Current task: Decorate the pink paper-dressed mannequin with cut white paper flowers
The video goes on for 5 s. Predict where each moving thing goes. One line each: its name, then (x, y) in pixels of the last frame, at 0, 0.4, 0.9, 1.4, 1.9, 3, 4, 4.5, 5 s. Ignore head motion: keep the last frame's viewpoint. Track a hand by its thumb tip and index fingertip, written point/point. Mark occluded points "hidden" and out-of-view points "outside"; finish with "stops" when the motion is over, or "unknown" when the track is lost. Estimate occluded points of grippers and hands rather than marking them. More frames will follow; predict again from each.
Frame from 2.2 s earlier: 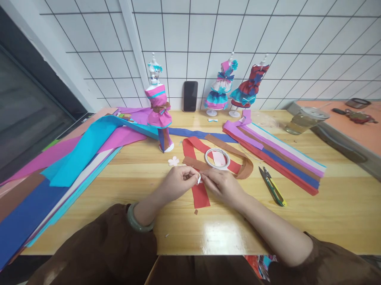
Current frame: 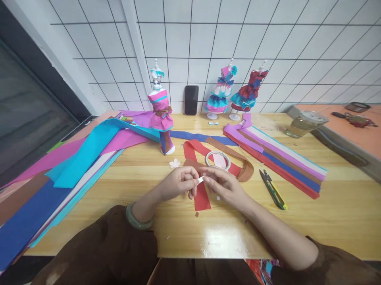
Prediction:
left hand: (201, 183)/(198, 183) (201, 177)/(199, 177) (201, 178)/(197, 179) (200, 181)/(198, 184) (200, 182)/(198, 184) (206, 187)/(204, 191) (205, 186)/(202, 190) (206, 185)/(203, 185) (205, 186)/(205, 168)
right hand: (206, 179)/(198, 170) (207, 176)/(201, 167) (207, 179)/(200, 174) (205, 181)/(200, 179) (204, 176)/(202, 182) (203, 178)/(201, 175) (202, 182)/(199, 175) (205, 176)/(204, 177) (203, 178)/(200, 177)

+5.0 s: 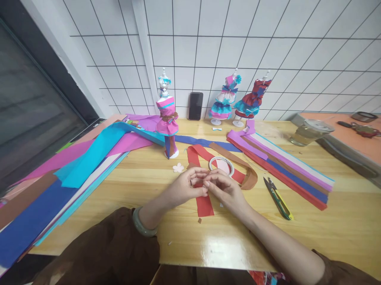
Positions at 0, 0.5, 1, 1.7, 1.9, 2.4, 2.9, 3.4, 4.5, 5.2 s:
white double-sided tape strip: (205, 187) (206, 188) (207, 189) (206, 192) (205, 192) (203, 192) (204, 192) (206, 194) (209, 195) (210, 190)
black and yellow thread snips: (270, 188) (270, 188) (270, 188) (270, 188) (270, 188) (277, 191) (282, 193) (221, 189) (214, 189) (216, 180)
left hand: (210, 191)/(209, 173) (206, 191)/(206, 170) (210, 190)/(208, 179) (209, 186)/(207, 186) (209, 186)/(207, 186) (207, 183)/(207, 185) (209, 187)/(207, 185) (211, 191)/(209, 186) (214, 196)/(212, 190) (211, 193)/(209, 178)
right hand: (207, 183)/(204, 182) (205, 187)/(201, 187) (210, 178)/(207, 180) (211, 179)/(202, 180) (212, 178)/(203, 176) (249, 170)/(247, 167) (284, 202)/(281, 202) (225, 192)/(224, 200) (214, 192)/(216, 201) (219, 182)/(212, 181)

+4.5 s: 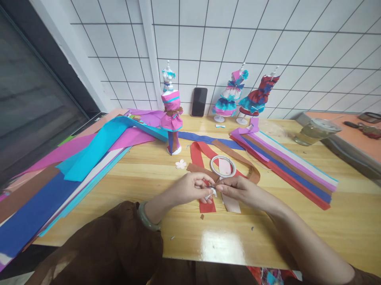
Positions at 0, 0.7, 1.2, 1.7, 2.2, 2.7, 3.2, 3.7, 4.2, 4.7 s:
white double-sided tape strip: (213, 192) (214, 187) (214, 185) (215, 182) (212, 183) (210, 176) (213, 181) (209, 176) (207, 187) (206, 190)
black and yellow thread snips: (218, 186) (221, 177) (230, 175) (229, 177) (230, 180) (222, 178) (216, 181) (225, 176) (222, 176) (216, 185)
left hand: (218, 193)/(215, 187) (215, 189)/(213, 175) (213, 187)/(211, 167) (209, 179)/(208, 163) (195, 165)/(199, 158) (205, 170)/(202, 171) (210, 181)/(211, 183) (200, 163)/(200, 166) (206, 172)/(202, 158) (206, 177)/(203, 158)
right hand: (218, 189)/(219, 198) (224, 179)/(216, 178) (218, 180)/(220, 177) (218, 187)/(220, 180) (219, 190)/(220, 184) (221, 183)/(218, 176) (221, 185)/(213, 176) (214, 184)/(215, 178) (214, 187)/(213, 180) (207, 188)/(208, 185)

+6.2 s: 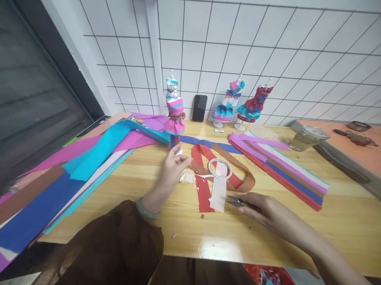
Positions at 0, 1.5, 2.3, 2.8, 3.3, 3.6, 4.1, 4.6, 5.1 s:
left hand: (192, 159)/(181, 145) (209, 178)/(199, 151) (180, 152)/(198, 161) (180, 152)/(198, 161) (183, 154)/(195, 157) (195, 162)/(198, 161) (198, 165)/(204, 165) stops
right hand: (241, 208)/(231, 199) (224, 183)/(223, 178) (203, 164)/(201, 167) (201, 163)/(201, 166) (205, 163)/(203, 166) (204, 164)/(203, 166) (203, 165)/(200, 167) (202, 166)/(198, 168) (204, 166)/(200, 164)

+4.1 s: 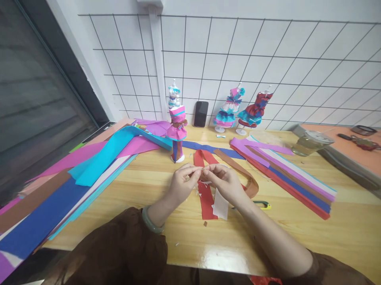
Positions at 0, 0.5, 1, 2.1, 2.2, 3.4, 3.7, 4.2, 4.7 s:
left hand: (201, 171)/(207, 171) (201, 172)/(206, 171) (200, 171)/(206, 171) (197, 166)/(203, 176) (197, 165)/(204, 174) (158, 120)/(157, 118) (178, 112)/(164, 100) (175, 110)/(167, 100) (182, 109)/(173, 88)
right hand: (206, 171)/(203, 173) (205, 172)/(201, 174) (207, 172)/(203, 170) (204, 176)/(204, 180) (203, 178)/(204, 181) (216, 169)/(211, 172) (212, 170)/(205, 173) (208, 171)/(202, 173) (220, 122)/(216, 120)

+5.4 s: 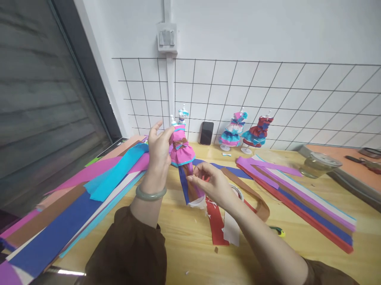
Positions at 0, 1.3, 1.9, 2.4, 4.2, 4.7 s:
right hand: (190, 178)/(193, 178) (190, 170)/(192, 166) (190, 172)/(192, 166) (191, 172)/(194, 164) (193, 172)/(191, 173) (193, 175)/(189, 174)

